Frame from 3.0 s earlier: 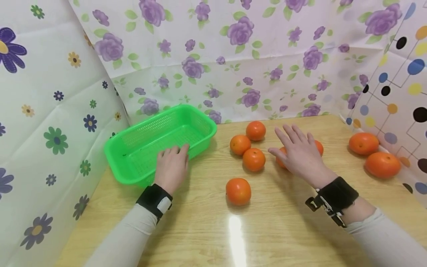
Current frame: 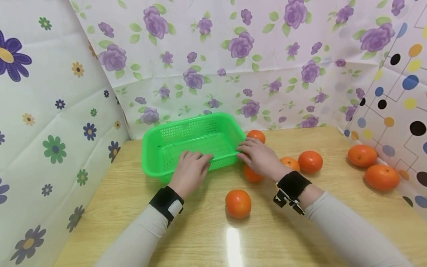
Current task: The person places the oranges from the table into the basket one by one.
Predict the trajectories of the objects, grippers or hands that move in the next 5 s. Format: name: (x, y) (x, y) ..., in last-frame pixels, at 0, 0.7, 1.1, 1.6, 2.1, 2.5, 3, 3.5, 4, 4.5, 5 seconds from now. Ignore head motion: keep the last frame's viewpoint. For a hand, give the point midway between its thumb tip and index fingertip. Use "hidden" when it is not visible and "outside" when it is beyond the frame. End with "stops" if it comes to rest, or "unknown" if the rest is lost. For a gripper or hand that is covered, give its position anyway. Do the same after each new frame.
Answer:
green plastic basket: (194, 145) (201, 143) (207, 141) (213, 140) (220, 140) (224, 140) (226, 139) stops
left hand: (209, 160) (201, 159) (195, 158) (197, 157) (203, 156) (207, 155) (209, 155) (210, 153) (221, 171) (234, 191) (242, 204)
right hand: (234, 152) (239, 153) (242, 153) (248, 154) (254, 155) (258, 155) (261, 155) (261, 155) (258, 154) stops

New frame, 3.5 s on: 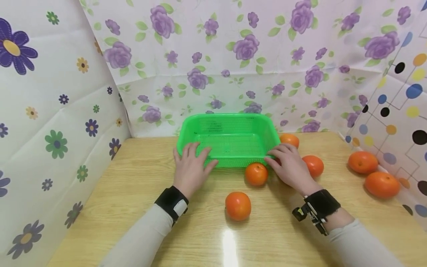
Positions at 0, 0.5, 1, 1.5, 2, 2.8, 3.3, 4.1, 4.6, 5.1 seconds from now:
orange: (238, 206) (238, 206) (238, 206) (238, 206) (238, 206) (238, 205) (233, 186) (218, 154) (210, 139) (205, 139)
left hand: (212, 154) (223, 172) (235, 193) (243, 206) (241, 208) (242, 205) (237, 186) (221, 154) (213, 139) (208, 137)

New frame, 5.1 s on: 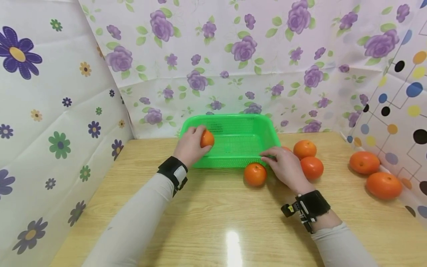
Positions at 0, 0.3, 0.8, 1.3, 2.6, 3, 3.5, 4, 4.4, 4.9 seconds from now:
orange: (205, 139) (203, 141) (203, 146) (202, 150) hidden hidden hidden (195, 154) stops
left hand: (207, 138) (205, 139) (205, 143) (205, 148) (205, 145) (205, 140) (204, 141) (207, 145) (210, 149) (221, 155)

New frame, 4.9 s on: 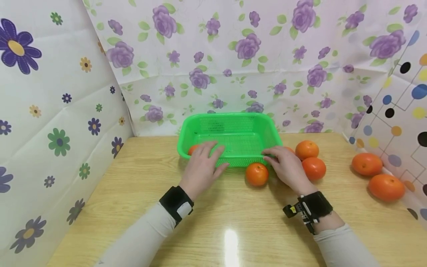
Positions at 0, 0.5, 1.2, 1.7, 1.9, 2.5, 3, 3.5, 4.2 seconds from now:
left hand: (223, 155) (236, 164) (252, 178) (256, 179) (257, 179) (257, 179) (257, 179) (259, 179) (257, 182)

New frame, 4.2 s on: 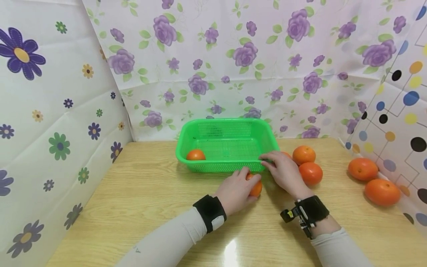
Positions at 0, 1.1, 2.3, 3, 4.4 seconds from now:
orange: (252, 185) (245, 167) (222, 145) (218, 147) (219, 152)
left hand: (255, 186) (247, 168) (225, 143) (221, 143) (222, 150)

